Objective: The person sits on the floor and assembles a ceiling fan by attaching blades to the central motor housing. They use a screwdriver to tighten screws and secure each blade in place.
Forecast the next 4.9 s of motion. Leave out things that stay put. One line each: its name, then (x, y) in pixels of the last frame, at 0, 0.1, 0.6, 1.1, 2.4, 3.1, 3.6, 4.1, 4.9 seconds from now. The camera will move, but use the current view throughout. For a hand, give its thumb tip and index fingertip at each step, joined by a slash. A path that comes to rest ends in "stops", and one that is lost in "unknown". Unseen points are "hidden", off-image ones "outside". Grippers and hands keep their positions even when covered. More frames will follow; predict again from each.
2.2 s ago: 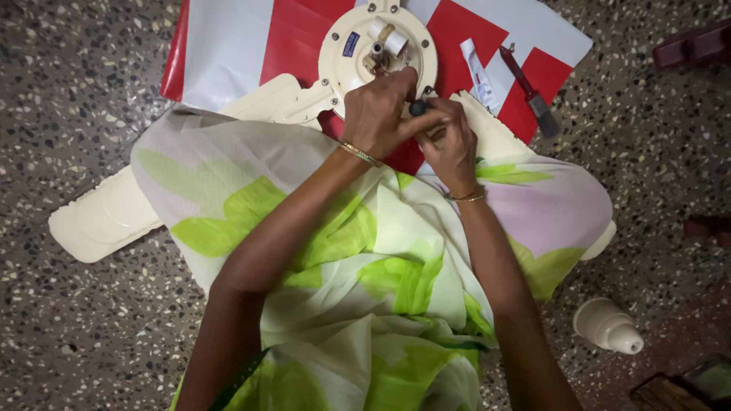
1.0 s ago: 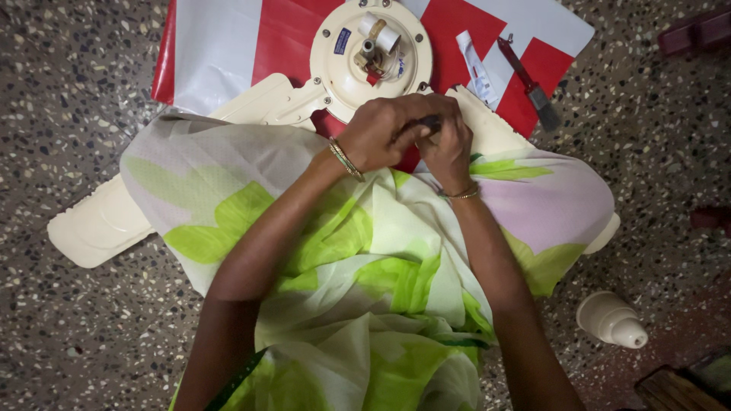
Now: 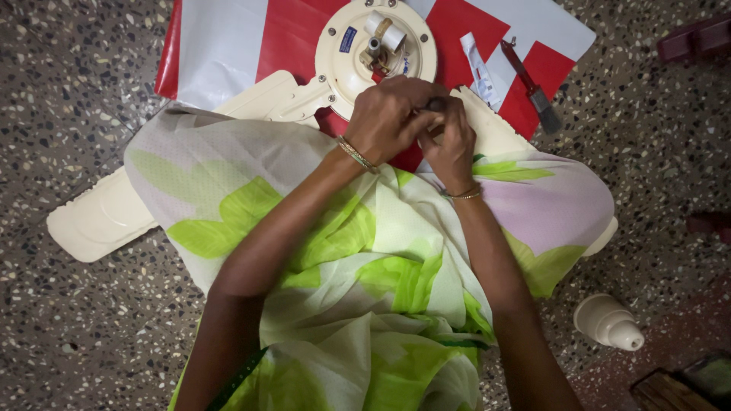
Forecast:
black-handled screwdriver: (435, 106) (427, 101) (424, 107) (433, 112) (406, 83) (420, 94) (421, 99) (399, 86) (431, 101)
left hand: (437, 115)/(444, 92) (436, 115)/(436, 91) (450, 117)/(416, 91) (451, 129)/(423, 90) (432, 81)/(401, 63) (410, 110)/(429, 83) (418, 113)/(427, 86) (405, 99)/(406, 78) (444, 115)/(428, 82)
right hand: (420, 122)/(435, 104) (419, 121)/(438, 101) (415, 120)/(430, 103) (417, 114)/(431, 100) (414, 115)/(431, 96) (419, 110)/(431, 92) (425, 114)/(432, 104) (460, 117)/(466, 106) (425, 126)/(446, 98)

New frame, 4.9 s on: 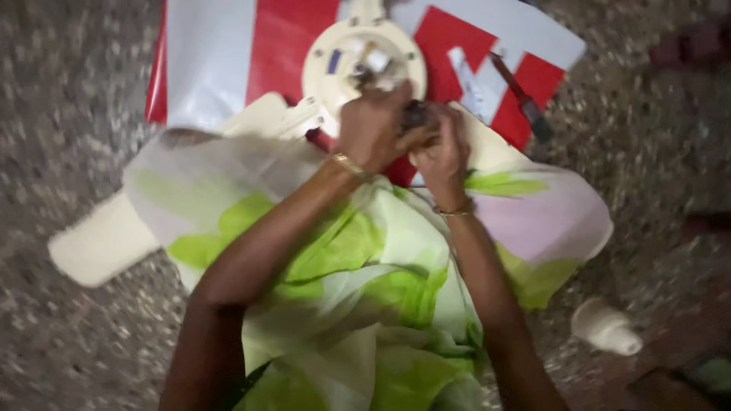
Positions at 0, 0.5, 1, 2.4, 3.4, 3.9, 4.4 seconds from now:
black-handled screwdriver: (416, 115) (436, 110) (442, 103) (439, 99) (430, 109) (441, 113) (430, 116)
left hand: (429, 128)/(409, 98) (421, 128)/(441, 99) (437, 120)/(438, 91) (431, 117)/(442, 86) (448, 127)/(411, 93) (433, 133)/(448, 99) (439, 132)/(432, 83)
right hand: (415, 140)/(431, 111) (429, 127)/(431, 121) (431, 123)/(433, 126) (434, 121)/(436, 112) (428, 129)/(429, 122) (426, 121)/(426, 118) (423, 127)/(422, 120)

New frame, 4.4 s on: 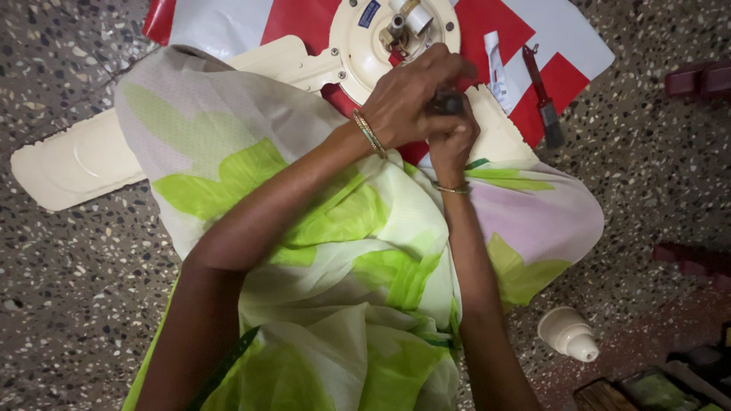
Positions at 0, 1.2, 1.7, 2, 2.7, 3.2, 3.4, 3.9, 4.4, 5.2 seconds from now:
left hand: (458, 124)/(470, 72) (435, 118)/(461, 100) (448, 121)/(443, 77) (433, 124)/(461, 91) (445, 125)/(449, 80) (449, 121)/(460, 89) (457, 123)/(447, 77) (449, 118)/(465, 85) (435, 121)/(463, 76) (425, 115)/(464, 77)
right hand: (431, 114)/(433, 106) (441, 110)/(444, 97) (440, 107)/(444, 90) (438, 115)/(440, 98) (439, 111)/(443, 90) (436, 106)/(441, 92) (434, 111)/(436, 95) (434, 103)/(438, 93) (434, 109)/(435, 98) (437, 107)/(438, 90)

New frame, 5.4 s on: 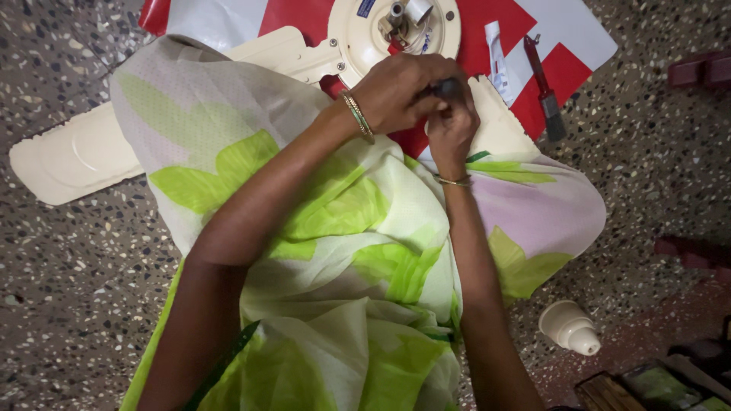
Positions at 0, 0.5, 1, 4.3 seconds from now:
black-handled screwdriver: (447, 88) (438, 86) (448, 72) hidden
left hand: (440, 109)/(459, 83) (447, 111)/(448, 61) (448, 97)/(447, 60) unknown
right hand: (438, 102)/(437, 89) (437, 105)/(437, 90) (433, 96)/(437, 87) (559, 52)/(555, 45)

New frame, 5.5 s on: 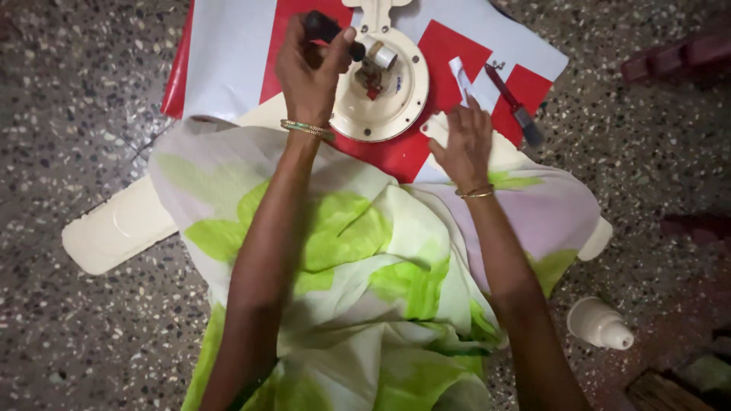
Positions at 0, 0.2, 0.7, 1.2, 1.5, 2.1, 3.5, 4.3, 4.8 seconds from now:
black-handled screwdriver: (336, 37) (338, 38) (342, 45) (378, 61) (373, 67) (319, 57) (311, 63) (298, 63) (300, 55)
cream fan blade: (516, 163) (550, 173) (598, 196) (599, 201) (592, 188) stops
left hand: (351, 30)/(333, 32) (352, 33)/(334, 34) (355, 40)/(338, 37) (388, 56)/(372, 50) (386, 81)/(370, 70) (337, 66)/(319, 57) (327, 70)/(312, 63) (317, 63)/(292, 59) (326, 50)/(296, 62)
right hand: (432, 140)/(451, 110) (465, 135)/(489, 107) (519, 120)/(544, 104) (519, 123)/(539, 107) (498, 118)/(511, 103) (487, 121)/(498, 107) (485, 123)/(494, 111) (484, 124)/(492, 112) (450, 101)/(457, 83)

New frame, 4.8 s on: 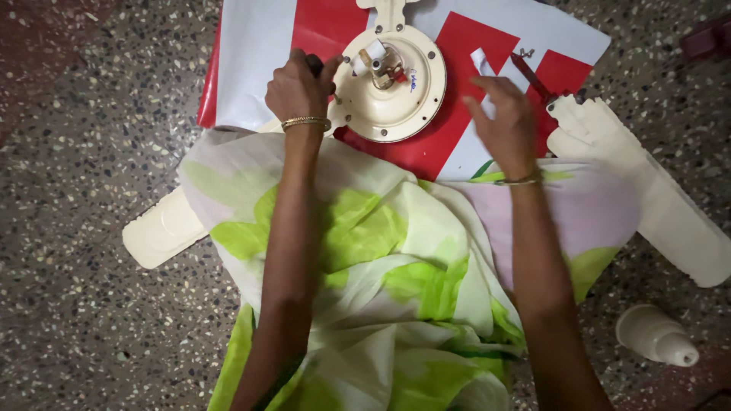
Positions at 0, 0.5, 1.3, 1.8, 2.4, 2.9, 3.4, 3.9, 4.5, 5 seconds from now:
left hand: (340, 59)/(312, 73) (332, 64)/(316, 79) (337, 84)/(321, 65) (329, 73)/(330, 34) (341, 61)/(323, 54) (320, 66)/(329, 48) (334, 59)/(323, 55) (322, 63)/(324, 49) (328, 51)/(310, 52) (325, 48)/(314, 52)
right hand: (466, 100)/(474, 81) (323, 79)/(329, 53) (330, 70)/(314, 52) (344, 80)/(322, 60) (457, 106)/(452, 93) (481, 111)/(479, 106) (476, 115)/(473, 110) (473, 116)/(471, 111) stops

